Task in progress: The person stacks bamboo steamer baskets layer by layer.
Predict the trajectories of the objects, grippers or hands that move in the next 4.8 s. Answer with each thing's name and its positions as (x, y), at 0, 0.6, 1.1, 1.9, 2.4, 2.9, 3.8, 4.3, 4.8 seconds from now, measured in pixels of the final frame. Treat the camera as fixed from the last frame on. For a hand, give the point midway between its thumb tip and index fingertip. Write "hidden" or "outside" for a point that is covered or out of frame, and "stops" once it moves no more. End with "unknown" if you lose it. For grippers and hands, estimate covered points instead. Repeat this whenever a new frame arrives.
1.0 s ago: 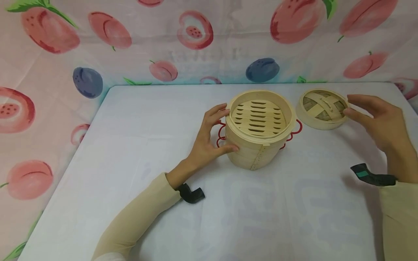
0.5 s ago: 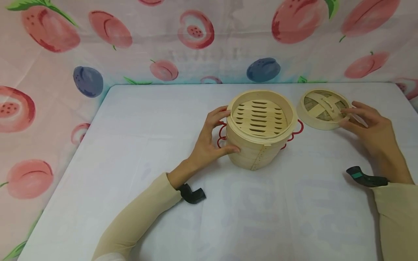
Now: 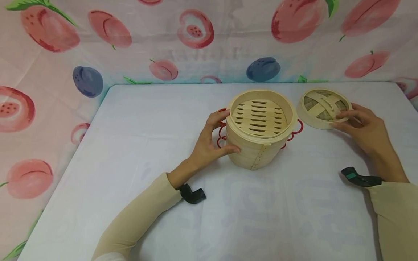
woven bamboo steamer lid: (325, 107) (325, 108) (329, 105) (336, 84) (330, 79) (311, 87) (287, 92) (278, 96) (273, 99)
right hand: (335, 118) (333, 123) (338, 115) (353, 98) (351, 96) (334, 104) (311, 107) (302, 110) (296, 114)

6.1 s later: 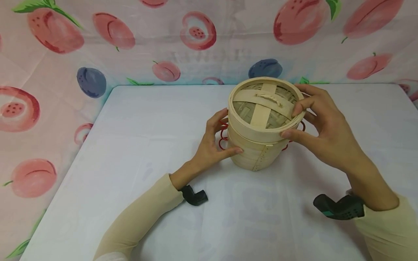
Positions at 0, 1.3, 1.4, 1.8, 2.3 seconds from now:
right hand: (289, 126) (291, 112) (291, 112) (293, 116) (294, 118)

